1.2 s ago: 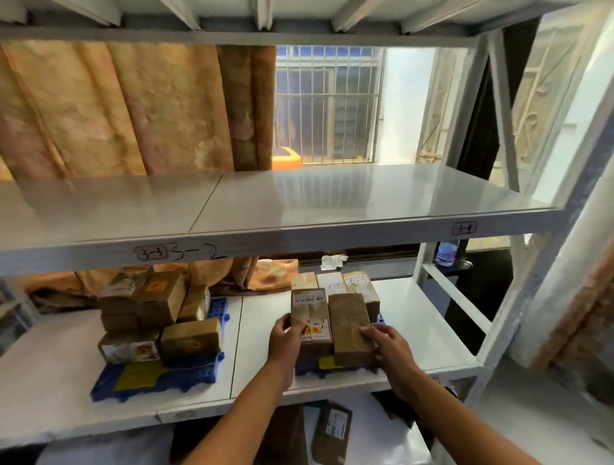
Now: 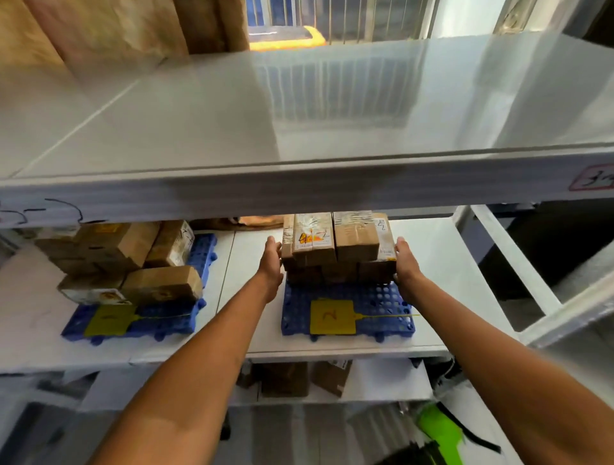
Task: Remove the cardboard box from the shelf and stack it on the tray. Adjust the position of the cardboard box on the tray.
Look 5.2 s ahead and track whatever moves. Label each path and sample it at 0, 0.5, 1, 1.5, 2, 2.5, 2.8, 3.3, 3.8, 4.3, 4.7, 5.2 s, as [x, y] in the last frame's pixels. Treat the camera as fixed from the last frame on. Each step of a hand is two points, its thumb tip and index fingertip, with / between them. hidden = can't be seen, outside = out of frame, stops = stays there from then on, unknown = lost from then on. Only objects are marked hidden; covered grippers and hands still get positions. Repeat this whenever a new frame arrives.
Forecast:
cardboard box with white and orange label: [314, 238] [314, 238] [315, 239] [339, 235] stops
brown taped cardboard box: [356, 235] [356, 235] [359, 235] [385, 232] [385, 232] [385, 232] [385, 232] [385, 232] [385, 232] [385, 232] hidden hidden
blue plastic tray with yellow tag 2: [347, 307] [347, 307] [347, 307] [347, 307] [349, 312] [371, 311] [371, 311] [374, 307] [370, 298] stops
left hand: [271, 238]/[293, 243] [285, 248]/[310, 251] [293, 233]/[294, 224] [286, 225]/[284, 215] [289, 302]/[286, 294] [310, 301]/[309, 293] [312, 299]/[308, 293] [245, 320]/[250, 324] [66, 373]/[84, 364] [10, 342]/[39, 328] outside/[19, 258] [49, 227]/[65, 236]
right hand: [398, 239]/[375, 251] [397, 247]/[376, 256] [391, 233]/[387, 226] [401, 227]/[397, 222] [400, 295]/[400, 290] [422, 294]/[422, 288] [428, 288]/[429, 285] [430, 299]/[430, 310] [348, 327]/[369, 303] [149, 305]/[175, 276] [125, 250]/[142, 237] [116, 227]/[120, 233]

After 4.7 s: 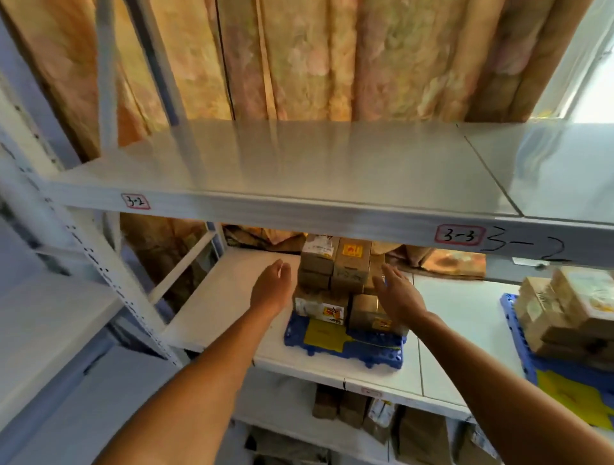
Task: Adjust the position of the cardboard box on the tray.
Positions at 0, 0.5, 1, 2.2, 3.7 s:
left hand: [286, 264]/[284, 264] [310, 243]/[315, 252] [301, 243]/[309, 248] [280, 274]/[283, 276] [298, 304]/[312, 314]
right hand: [375, 275]/[379, 265] [363, 254]/[363, 259] [366, 250]/[360, 258] [428, 311]/[421, 318] [418, 335]/[410, 331]

